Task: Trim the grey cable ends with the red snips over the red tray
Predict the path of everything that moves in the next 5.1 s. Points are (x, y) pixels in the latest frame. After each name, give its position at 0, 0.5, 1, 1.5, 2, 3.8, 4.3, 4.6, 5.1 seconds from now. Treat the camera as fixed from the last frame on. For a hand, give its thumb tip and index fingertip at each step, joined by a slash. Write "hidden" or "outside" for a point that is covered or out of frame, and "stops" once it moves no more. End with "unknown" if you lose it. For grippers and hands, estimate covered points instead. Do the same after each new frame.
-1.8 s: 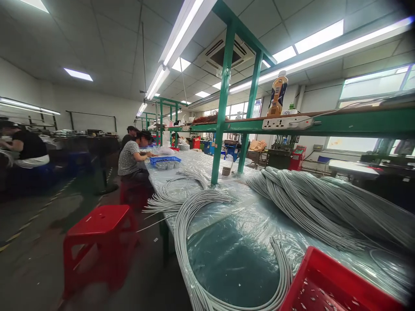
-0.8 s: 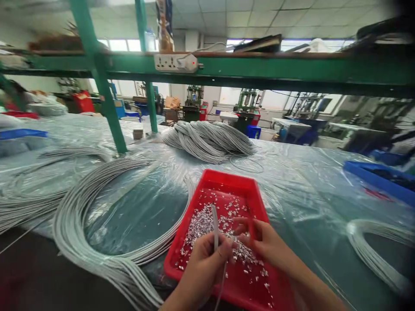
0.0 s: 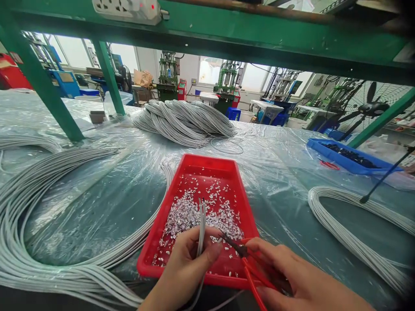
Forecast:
red-handled snips: (250, 266) (251, 264) (251, 266) (247, 261) (288, 238) hidden (271, 255) (269, 260) (266, 259)
small bunch of grey cables: (201, 240) (201, 241) (201, 243) (199, 238) outside (197, 262) (211, 260) (217, 258) (220, 250)
left hand: (221, 243)/(219, 236) (223, 244)/(218, 239) (223, 245)/(221, 242) (223, 239)/(220, 234) outside (223, 258)/(221, 266) (233, 257)/(229, 263) (236, 256)/(227, 265) (230, 245)/(221, 268)
right hand: (253, 284)/(238, 247) (254, 284)/(239, 244) (255, 283)/(239, 249) (253, 302)/(238, 238) (272, 236)/(263, 221) unknown

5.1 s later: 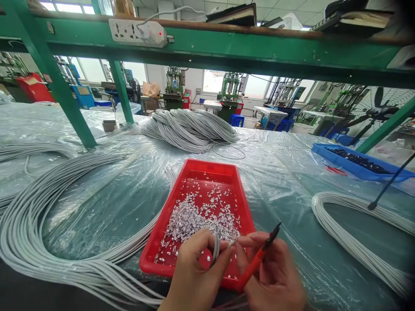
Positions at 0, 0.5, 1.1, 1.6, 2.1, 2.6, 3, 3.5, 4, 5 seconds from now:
red-handled snips: (259, 257) (248, 250) (261, 236) (256, 237) (250, 232) (253, 234) (253, 237) (259, 250) (248, 269) (247, 244)
small bunch of grey cables: (217, 247) (218, 248) (222, 254) (215, 242) (212, 242) (213, 241) (211, 241) (204, 243) (207, 246) (210, 239)
left hand: (227, 244)/(218, 264) (221, 237)/(217, 259) (239, 259)/(234, 275) (236, 251)/(229, 262) (223, 240)/(223, 251) (227, 241)/(226, 256) (229, 241)/(227, 253) (216, 242)/(212, 248) (218, 241)/(218, 257) (225, 236)/(225, 252)
right hand: (240, 245)/(250, 235) (239, 250)/(240, 239) (240, 253)/(241, 225) (230, 244)/(239, 227) (228, 230)/(235, 217) (231, 237)/(241, 218) (232, 244)/(241, 231) (262, 283)/(250, 226) outside/(240, 249) (237, 245)/(237, 256)

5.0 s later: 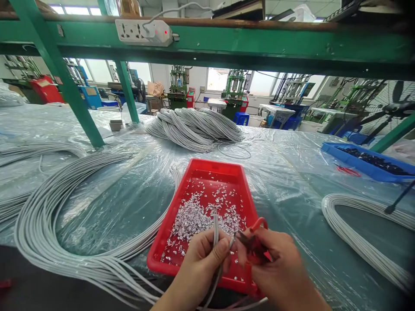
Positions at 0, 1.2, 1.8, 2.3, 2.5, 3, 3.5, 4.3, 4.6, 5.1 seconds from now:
red-handled snips: (255, 247) (277, 243) (251, 266) (249, 265) (254, 253) (274, 258) (245, 256) (273, 248) (268, 265) (260, 268)
small bunch of grey cables: (217, 240) (207, 238) (209, 241) (208, 242) (192, 244) (208, 245) (211, 243) (202, 237) (206, 240) (210, 246)
left hand: (233, 238)/(232, 254) (224, 232)/(223, 244) (228, 238)/(226, 248) (230, 239)/(227, 244) (208, 245)/(212, 254) (235, 245)/(230, 251) (227, 237)/(229, 247) (221, 232)/(220, 228) (227, 239)/(228, 235) (234, 247)/(232, 248)
right hand: (245, 248)/(244, 259) (261, 270)/(256, 217) (252, 301)/(242, 238) (252, 304)/(244, 242) (252, 273)/(246, 239) (235, 240)/(232, 251) (253, 248)/(242, 260) (268, 259)/(256, 244) (272, 301)/(258, 237) (250, 282)/(243, 238)

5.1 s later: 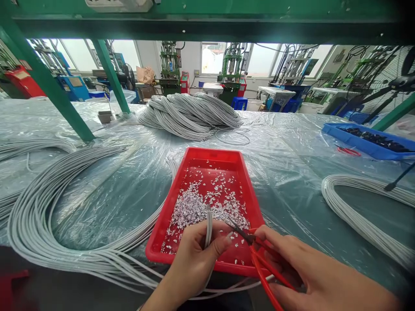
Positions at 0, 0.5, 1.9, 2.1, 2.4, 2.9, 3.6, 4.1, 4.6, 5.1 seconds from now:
red-handled snips: (259, 252) (265, 239) hidden (267, 288) (269, 289) (298, 261) (263, 242) (254, 239) (248, 238) (243, 236)
small bunch of grey cables: (209, 235) (206, 231) (203, 263) (203, 264) (209, 263) (212, 258) (223, 260) (220, 244) (193, 224) (197, 225)
left hand: (233, 235)/(231, 235) (229, 228)/(229, 225) (236, 264)/(233, 257) (235, 265)/(234, 258) (239, 265)/(234, 269) (234, 259)/(235, 272) (254, 277)/(233, 274) (240, 252)/(239, 250) (211, 218)/(211, 210) (218, 216)/(212, 217)
right hand: (250, 267)/(242, 224) (266, 256)/(250, 220) unknown

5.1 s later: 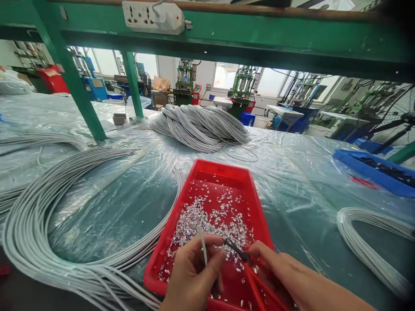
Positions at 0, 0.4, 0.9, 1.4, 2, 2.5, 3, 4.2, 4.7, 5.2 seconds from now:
red-handled snips: (253, 271) (255, 273) (263, 277) (263, 287) (261, 293) (260, 283) (273, 295) hidden hidden outside
small bunch of grey cables: (205, 253) (208, 254) (209, 257) (207, 258) (204, 263) (205, 258) outside outside outside outside
left hand: (232, 247)/(221, 245) (233, 250)/(222, 248) (232, 255)/(226, 254) (234, 262)/(231, 261) (231, 266)/(230, 268) (236, 253)/(227, 252) outside outside outside outside
right hand: outside/(248, 245) (252, 301)/(237, 247) (264, 294)/(243, 260) outside/(249, 279) outside/(241, 266) outside/(252, 258) outside/(255, 277) unknown

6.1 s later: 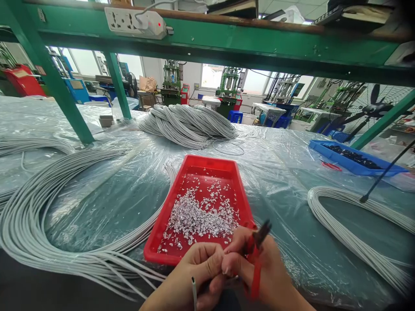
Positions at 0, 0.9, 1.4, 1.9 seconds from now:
red-handled snips: (255, 255) (243, 217) (246, 238) (249, 267)
small bunch of grey cables: (217, 270) (209, 237) (212, 243) (218, 249)
left hand: (224, 250)/(223, 273) (213, 231)/(215, 230) (220, 239)/(220, 241) (225, 247)/(225, 248)
right hand: (214, 262)/(231, 259) (234, 214)/(254, 222) unknown

